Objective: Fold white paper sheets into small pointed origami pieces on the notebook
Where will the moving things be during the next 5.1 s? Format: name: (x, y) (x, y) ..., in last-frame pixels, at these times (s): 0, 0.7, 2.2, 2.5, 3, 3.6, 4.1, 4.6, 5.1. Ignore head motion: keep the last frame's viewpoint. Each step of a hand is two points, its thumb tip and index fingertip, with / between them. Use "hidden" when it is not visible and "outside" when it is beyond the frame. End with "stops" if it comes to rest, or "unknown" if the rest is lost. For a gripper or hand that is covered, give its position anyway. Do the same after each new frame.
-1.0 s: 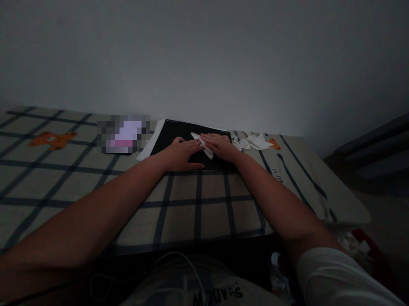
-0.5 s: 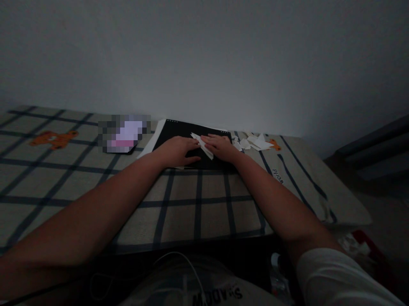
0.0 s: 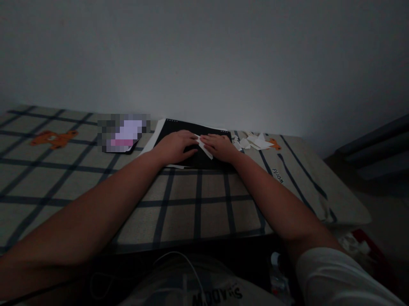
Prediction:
left hand: (197, 151)/(200, 146) (197, 150)/(200, 145) (195, 156)/(199, 154) (194, 156)/(198, 153) (195, 155)/(200, 154) (195, 155)/(199, 152) (195, 154)/(198, 148) (199, 149)/(200, 152) (199, 149)/(201, 151)

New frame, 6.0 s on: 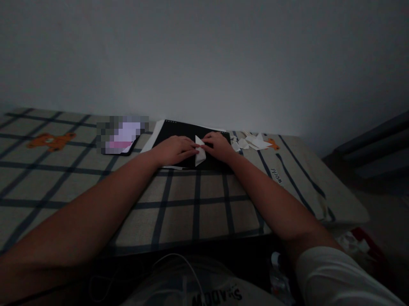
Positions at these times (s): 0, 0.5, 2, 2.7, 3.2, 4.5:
folded white paper strip: (200, 150) (198, 149) (190, 156) (190, 153) (194, 147) (198, 143)
left hand: (198, 153)/(200, 154) (197, 137)/(193, 134) (197, 136)/(195, 137) (195, 132)/(193, 134) (200, 140)/(196, 142) (200, 140)/(196, 143)
right hand: (202, 146)/(200, 143) (202, 139)/(202, 140) (197, 143)/(197, 144) (197, 143)/(198, 144) (202, 139)/(202, 140) (201, 138)/(203, 144)

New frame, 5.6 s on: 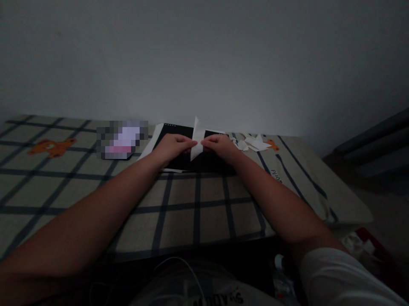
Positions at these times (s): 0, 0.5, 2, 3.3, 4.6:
folded white paper strip: (198, 139) (197, 137) (193, 129) (197, 141) (198, 153)
left hand: (197, 143)/(194, 146) (197, 143)/(194, 146) (194, 134)/(192, 139) (199, 144)/(195, 149) (200, 150)/(195, 154)

